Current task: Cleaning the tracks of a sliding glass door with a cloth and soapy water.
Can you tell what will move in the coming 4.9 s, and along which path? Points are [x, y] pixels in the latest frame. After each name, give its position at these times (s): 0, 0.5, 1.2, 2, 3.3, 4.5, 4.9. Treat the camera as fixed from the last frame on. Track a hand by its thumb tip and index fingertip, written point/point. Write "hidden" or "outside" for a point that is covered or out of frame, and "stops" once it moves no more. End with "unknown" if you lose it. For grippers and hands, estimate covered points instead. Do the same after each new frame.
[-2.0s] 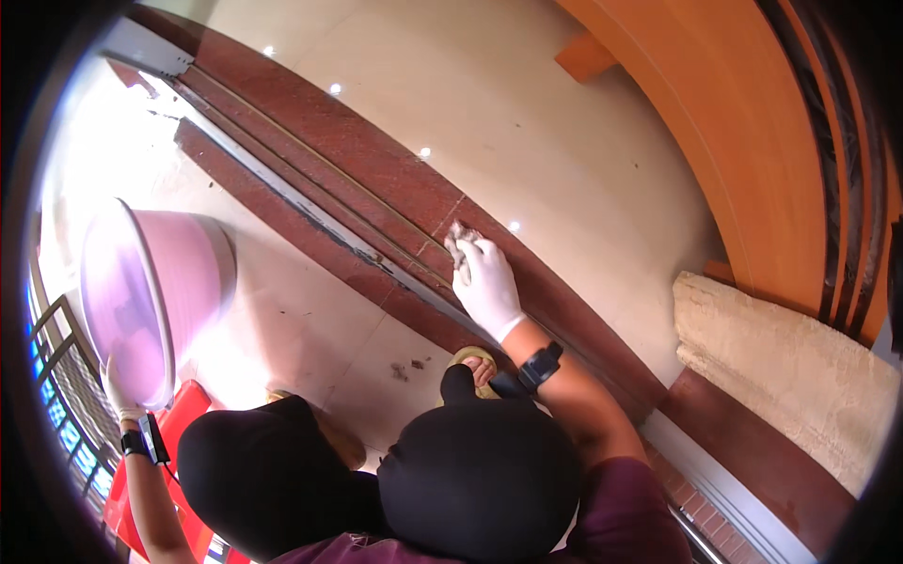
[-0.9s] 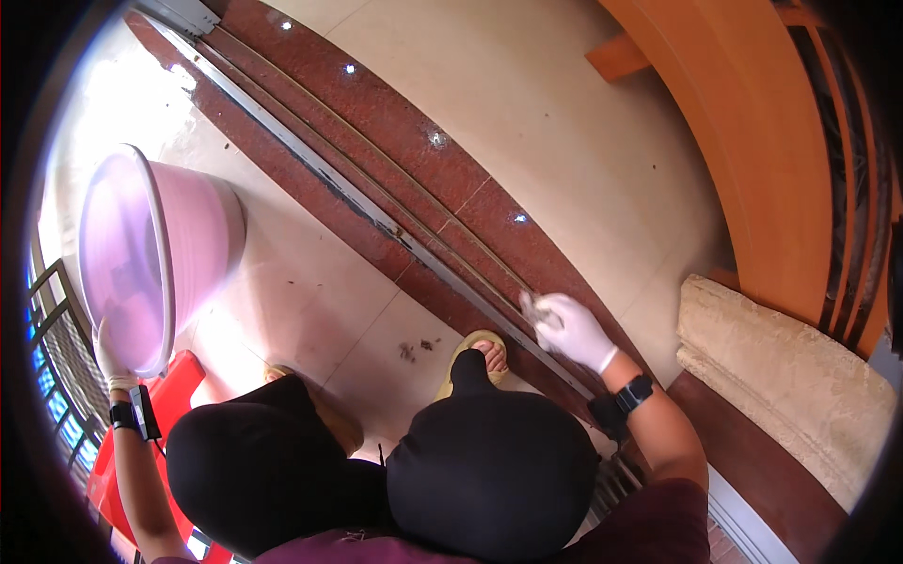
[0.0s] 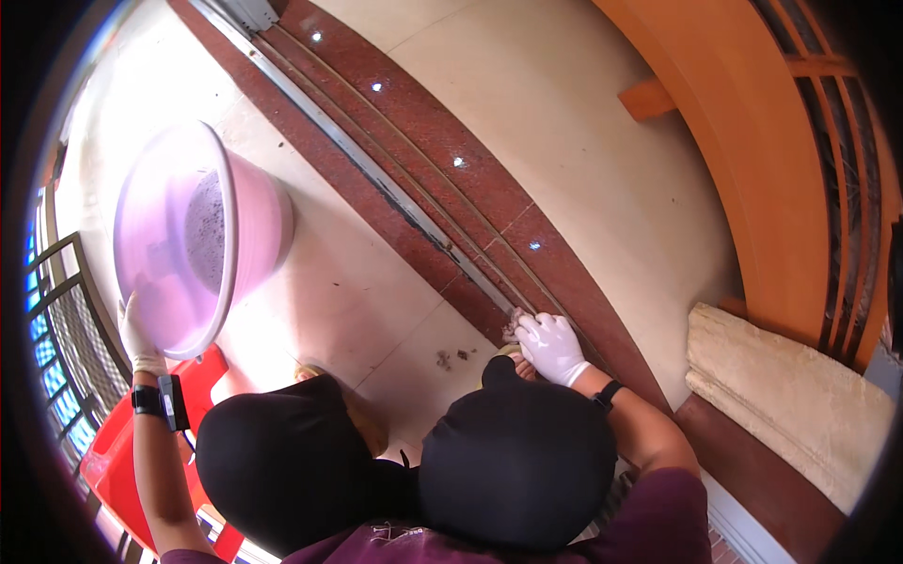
grey cleaning cloth: [515, 326] [525, 275] [572, 366] [592, 406] [593, 291] [308, 286] [311, 251]
light purple plastic basin: [198, 237] [190, 235] [176, 233] [162, 227] [200, 236] [238, 252] [225, 253]
left hand: [133, 294]/[135, 283] [128, 292]/[130, 281] [127, 285]/[134, 279] [112, 283]/[118, 279] [144, 294]/[143, 281] [194, 291]/[189, 284] [189, 292]/[184, 281]
right hand: [524, 338]/[522, 329] [523, 289]/[527, 275] [574, 379]/[575, 364] [595, 396]/[594, 403] [627, 263]/[569, 242] [290, 264]/[306, 259] [297, 239]/[306, 217]

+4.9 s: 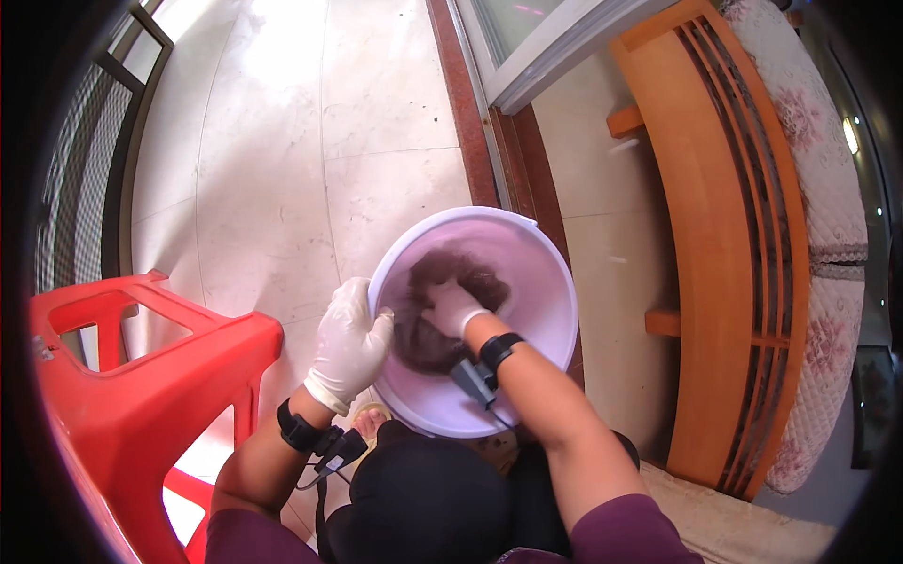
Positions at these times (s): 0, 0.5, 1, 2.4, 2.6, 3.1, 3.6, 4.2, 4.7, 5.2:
grey cleaning cloth: [427, 324] [432, 288] [411, 325] [454, 310] [451, 299] [452, 284] [421, 318] [431, 306] [443, 305] [430, 301]
left hand: [383, 315]/[375, 297] [380, 321]/[373, 302] [379, 318]/[371, 300] [376, 313]/[366, 295] [375, 313]/[365, 296] [370, 314]/[361, 294] [439, 295]/[440, 268] [422, 267]/[440, 278] [437, 289]/[416, 279] [447, 304]/[439, 288]
right hand: [425, 309]/[433, 294] [457, 293]/[458, 299] [419, 323]/[425, 320] [455, 284]/[449, 297] [460, 282]/[458, 294] [482, 269]/[470, 277] [408, 297]/[412, 280] [430, 309]/[434, 296] [446, 281]/[449, 271] [433, 284]/[433, 289]

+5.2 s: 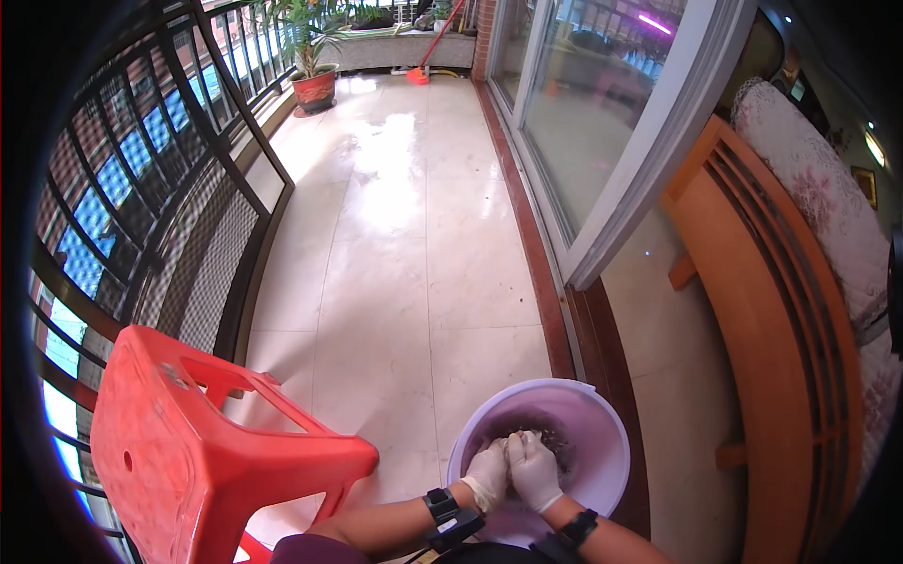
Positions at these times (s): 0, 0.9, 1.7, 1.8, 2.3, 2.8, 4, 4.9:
grey cleaning cloth: [511, 451] [492, 470] [501, 462] [512, 467] [517, 481] [524, 479] [550, 467] [536, 439]
left hand: [525, 455]/[519, 442] [494, 459]/[494, 429] [493, 438]/[515, 456] [504, 451]/[519, 445] [538, 470]/[552, 454] [543, 493]/[543, 489] [552, 456]/[566, 472] [544, 477]/[545, 463]
right hand: [514, 436]/[514, 441] [498, 468]/[502, 467] [522, 445]/[516, 446] [530, 434]/[523, 434] [521, 431]/[509, 414] [525, 459]/[500, 441] [564, 419]/[533, 396] [555, 401]/[538, 414]

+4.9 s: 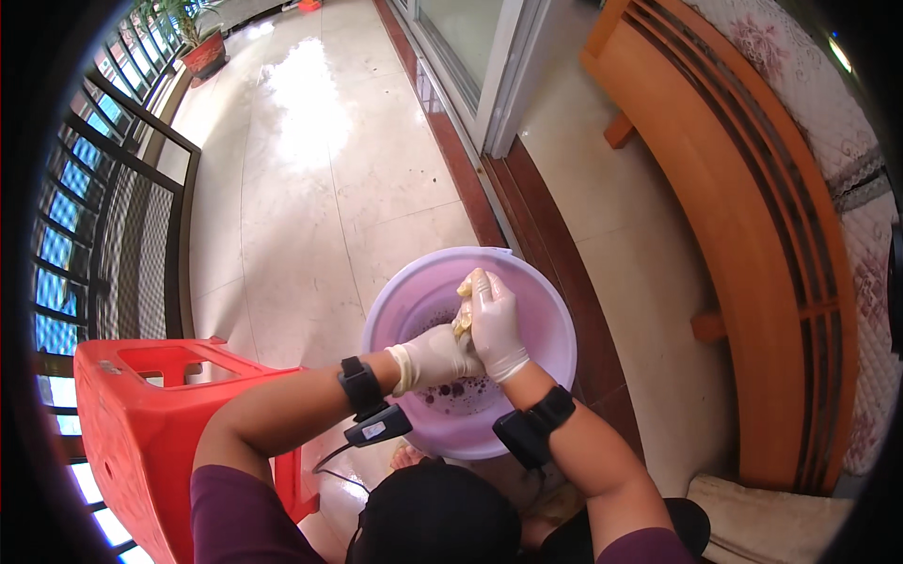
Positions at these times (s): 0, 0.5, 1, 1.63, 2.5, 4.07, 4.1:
grey cleaning cloth: [467, 324] [468, 322] [471, 324] [466, 295] [758, 334] [618, 422] [617, 418]
light purple plastic basin: [468, 352] [468, 352] [468, 352] [468, 352] [437, 334] [357, 292] [373, 302]
left hand: [488, 370]/[490, 351] [466, 335]/[483, 341] [492, 351]/[481, 331] [472, 341]/[470, 310] [359, 282]/[348, 276] [305, 235]/[311, 198] [347, 243]/[359, 205]
right hand: [477, 274]/[462, 293] [485, 259]/[450, 247] [483, 259]/[464, 269] [488, 305]/[480, 265] [802, 307]/[771, 281] [632, 399]/[624, 408] [630, 396]/[622, 405]

